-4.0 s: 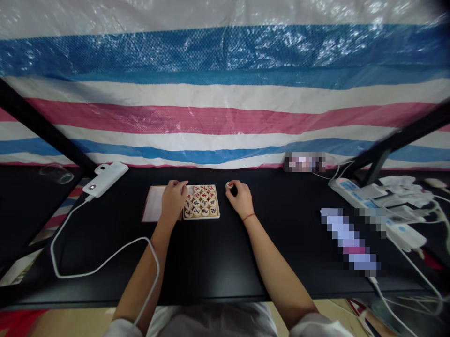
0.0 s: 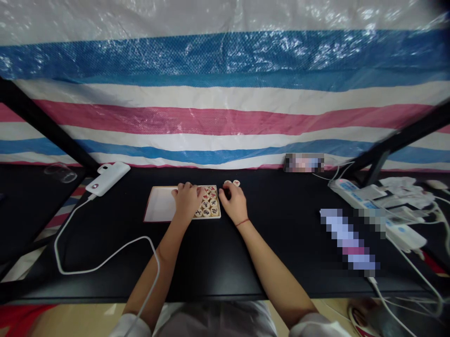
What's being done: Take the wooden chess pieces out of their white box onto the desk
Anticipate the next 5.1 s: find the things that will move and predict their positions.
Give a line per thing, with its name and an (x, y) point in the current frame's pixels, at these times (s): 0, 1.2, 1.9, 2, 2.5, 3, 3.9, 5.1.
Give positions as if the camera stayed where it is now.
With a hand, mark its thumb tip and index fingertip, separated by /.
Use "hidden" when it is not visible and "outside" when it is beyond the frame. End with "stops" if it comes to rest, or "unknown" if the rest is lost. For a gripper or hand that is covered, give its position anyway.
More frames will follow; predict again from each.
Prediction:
round wooden chess piece: hidden hidden hidden hidden hidden (208, 186) (213, 191) (242, 183)
left hand: (201, 189)/(198, 193) (205, 190)/(202, 193) (204, 190)/(203, 192) (204, 190)/(203, 193) (204, 191)/(203, 192) (207, 188)/(206, 183) (212, 195)/(214, 186) (230, 184)/(229, 181)
right hand: (222, 190)/(223, 187) (241, 179)/(240, 175) (236, 182)/(234, 178) (236, 182)/(234, 178) (229, 186)/(227, 179) (216, 192)/(215, 182) (222, 192)/(224, 185) (242, 188)/(243, 183)

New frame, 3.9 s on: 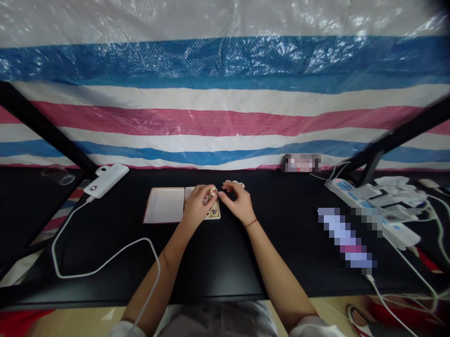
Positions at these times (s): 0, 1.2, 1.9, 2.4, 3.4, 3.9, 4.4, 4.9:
round wooden chess piece: (213, 192) (242, 184) stops
round wooden chess piece: hidden hidden hidden (214, 190) (248, 187) stops
left hand: (212, 195)/(213, 186) (229, 184)/(228, 182) (213, 187)/(208, 194) (209, 184)/(207, 182) (184, 187)/(187, 185) (195, 189)/(194, 193) (201, 190)/(200, 194) (214, 191)/(213, 194)
right hand: (222, 192)/(224, 185) (241, 188)/(242, 183) (220, 193)/(215, 190) (220, 193)/(219, 185) (248, 189)/(247, 187) (252, 184)/(252, 180) (229, 190)/(225, 190) (222, 192)/(219, 193)

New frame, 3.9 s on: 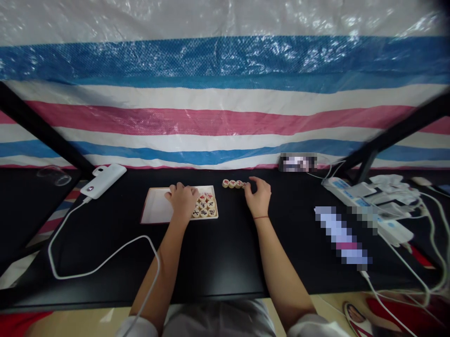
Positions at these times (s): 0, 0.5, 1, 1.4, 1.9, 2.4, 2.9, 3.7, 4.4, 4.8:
left hand: (193, 189)/(192, 193) (198, 189)/(198, 194) (212, 191)/(210, 194) (219, 191)/(222, 187) (189, 185)/(192, 186) (185, 185)/(188, 187) (183, 184)/(187, 182) (188, 194)/(189, 195) (187, 198)/(188, 197) (187, 198)/(186, 196)
right hand: (250, 184)/(250, 179) (226, 190)/(222, 189) (220, 192)/(217, 193) (220, 189)/(219, 187) (247, 185)/(247, 183) (245, 187)/(246, 183) (247, 186)/(249, 180) (218, 197)/(214, 193) (215, 200)/(214, 193) (215, 202)/(213, 195)

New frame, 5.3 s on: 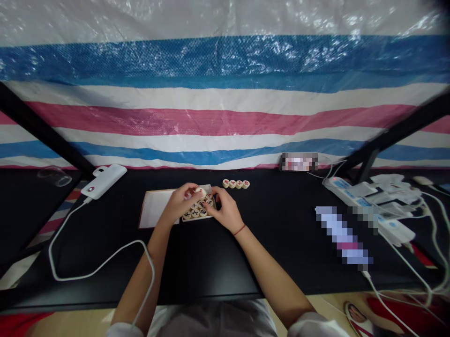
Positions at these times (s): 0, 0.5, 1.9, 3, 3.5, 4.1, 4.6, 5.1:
round wooden chess piece: (200, 192) (190, 184) (228, 190) stops
round wooden chess piece: hidden hidden hidden hidden hidden (187, 184) (215, 198) (235, 191)
left hand: (201, 193)/(199, 190) (194, 187)/(191, 179) (190, 189)/(193, 185) (194, 195)/(192, 200) (196, 194)/(195, 192) (192, 185)/(188, 179) (212, 202)/(217, 195) (198, 193)/(198, 187)
right hand: (207, 203)/(210, 191) (227, 194)/(226, 189) (228, 194)/(229, 191) (210, 199)/(211, 194) (209, 198)/(212, 191) (234, 193)/(237, 194) (211, 202)/(214, 197) (234, 195)/(236, 193)

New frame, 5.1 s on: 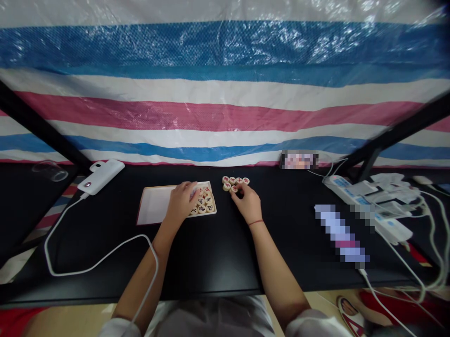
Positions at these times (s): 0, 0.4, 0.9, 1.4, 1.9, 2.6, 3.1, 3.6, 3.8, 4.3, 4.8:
round wooden chess piece: hidden hidden hidden hidden (213, 191) (241, 192) (241, 192) hidden hidden hidden hidden
round wooden chess piece: hidden hidden hidden hidden hidden (213, 193) (245, 190) (240, 188) stops
left hand: (197, 190)/(197, 183) (194, 190)/(196, 185) (198, 191)/(201, 192) (199, 193)/(199, 196) (206, 189)/(205, 188) (210, 197)/(212, 191) (209, 195)/(210, 186) (204, 193)/(207, 186) (196, 189)/(201, 187) (208, 193)/(205, 197) (210, 191)/(207, 190)
right hand: (234, 192)/(235, 190) (233, 190)/(235, 188) (205, 195)/(205, 189) (205, 197)/(207, 188) (215, 194)/(214, 188) (217, 199)/(220, 189) (242, 191)/(246, 186) (240, 192)/(242, 189) (236, 190)/(237, 188) (216, 196)/(212, 192) (226, 194)/(227, 187)

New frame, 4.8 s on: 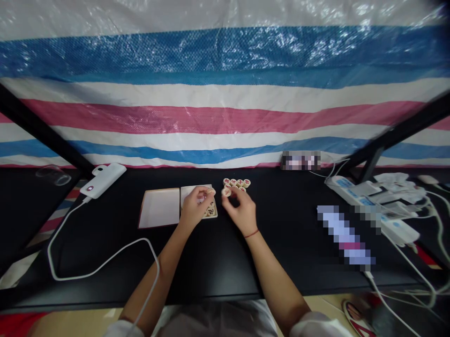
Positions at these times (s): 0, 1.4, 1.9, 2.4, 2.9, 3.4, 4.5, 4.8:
round wooden chess piece: (211, 192) (250, 191) stops
round wooden chess piece: hidden hidden hidden hidden hidden hidden (210, 196) (198, 190)
left hand: (211, 194)/(209, 192) (214, 202)/(216, 195) (205, 196)/(206, 191) (187, 194)/(188, 189) (186, 204)/(187, 205) (185, 206)/(185, 208) (212, 198)/(208, 196) (201, 193)/(198, 186)
right hand: (227, 196)/(228, 189) (248, 193)/(250, 190) (246, 196)/(249, 187) (247, 195)/(250, 186) (200, 218)/(208, 195) (195, 219)/(208, 195) (219, 203)/(217, 197) (226, 201)/(229, 200)

